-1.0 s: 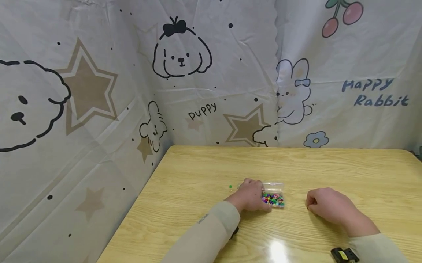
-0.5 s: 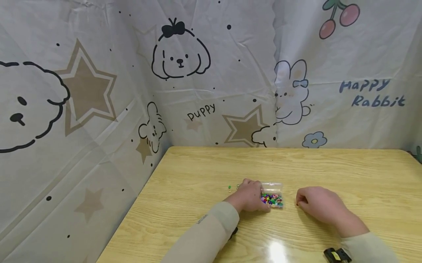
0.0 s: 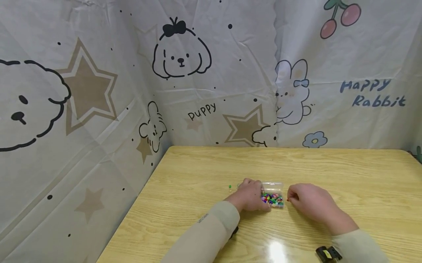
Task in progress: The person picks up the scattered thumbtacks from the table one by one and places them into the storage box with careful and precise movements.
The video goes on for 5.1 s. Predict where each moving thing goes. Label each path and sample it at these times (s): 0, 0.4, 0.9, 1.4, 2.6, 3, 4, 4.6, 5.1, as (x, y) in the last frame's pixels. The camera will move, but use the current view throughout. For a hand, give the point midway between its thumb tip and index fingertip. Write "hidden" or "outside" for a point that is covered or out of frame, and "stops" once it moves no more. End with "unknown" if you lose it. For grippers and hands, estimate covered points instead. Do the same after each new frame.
dark green thumbtack: hidden hidden hidden hidden (319, 216) (313, 212) (299, 203) (286, 202) (280, 199)
right hand: (282, 197) (279, 195) (276, 196) (273, 197) (308, 205) (313, 211) (295, 201) (280, 198) (275, 196)

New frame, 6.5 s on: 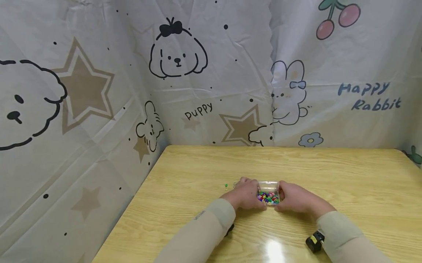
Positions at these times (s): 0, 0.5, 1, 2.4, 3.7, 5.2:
left hand: (256, 197) (253, 187) (231, 176) (231, 179) (253, 197) (235, 182)

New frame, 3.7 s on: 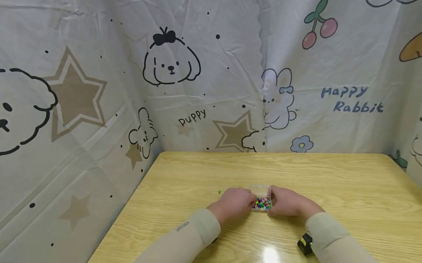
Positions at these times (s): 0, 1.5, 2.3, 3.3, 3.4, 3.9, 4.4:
left hand: (246, 202) (229, 187) (223, 189) (225, 190) (226, 190) (233, 192) (240, 196)

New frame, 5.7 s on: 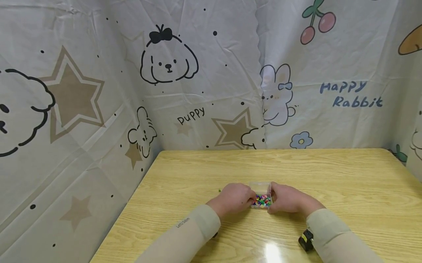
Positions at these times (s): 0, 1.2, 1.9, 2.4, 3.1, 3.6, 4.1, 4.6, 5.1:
green thumbtack: (220, 191) hidden (220, 189) (221, 188) (228, 191) (238, 193) (249, 196) hidden hidden
left hand: (247, 198) (217, 184) (214, 186) (215, 185) (222, 188) (232, 191) (241, 196) (246, 198) (247, 199)

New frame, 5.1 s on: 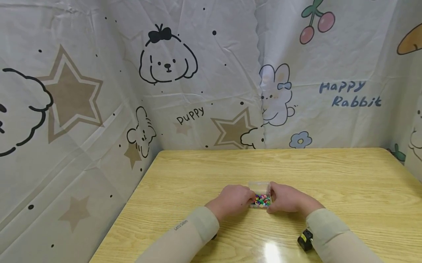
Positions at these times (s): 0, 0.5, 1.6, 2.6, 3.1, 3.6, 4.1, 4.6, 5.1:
yellow thumbtack: hidden hidden hidden (220, 192) (225, 190) (238, 193) (249, 195) hidden hidden
left hand: (246, 199) (245, 197) (217, 183) (215, 189) (221, 188) (232, 192) (242, 193) (247, 196) (247, 197)

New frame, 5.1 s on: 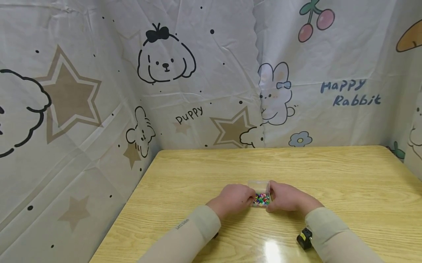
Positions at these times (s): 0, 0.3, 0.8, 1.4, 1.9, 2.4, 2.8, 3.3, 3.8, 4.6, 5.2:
left hand: (246, 197) (246, 196) (237, 189) (228, 191) (229, 192) (235, 192) (241, 194) (244, 197) (245, 197) (231, 187) (224, 191)

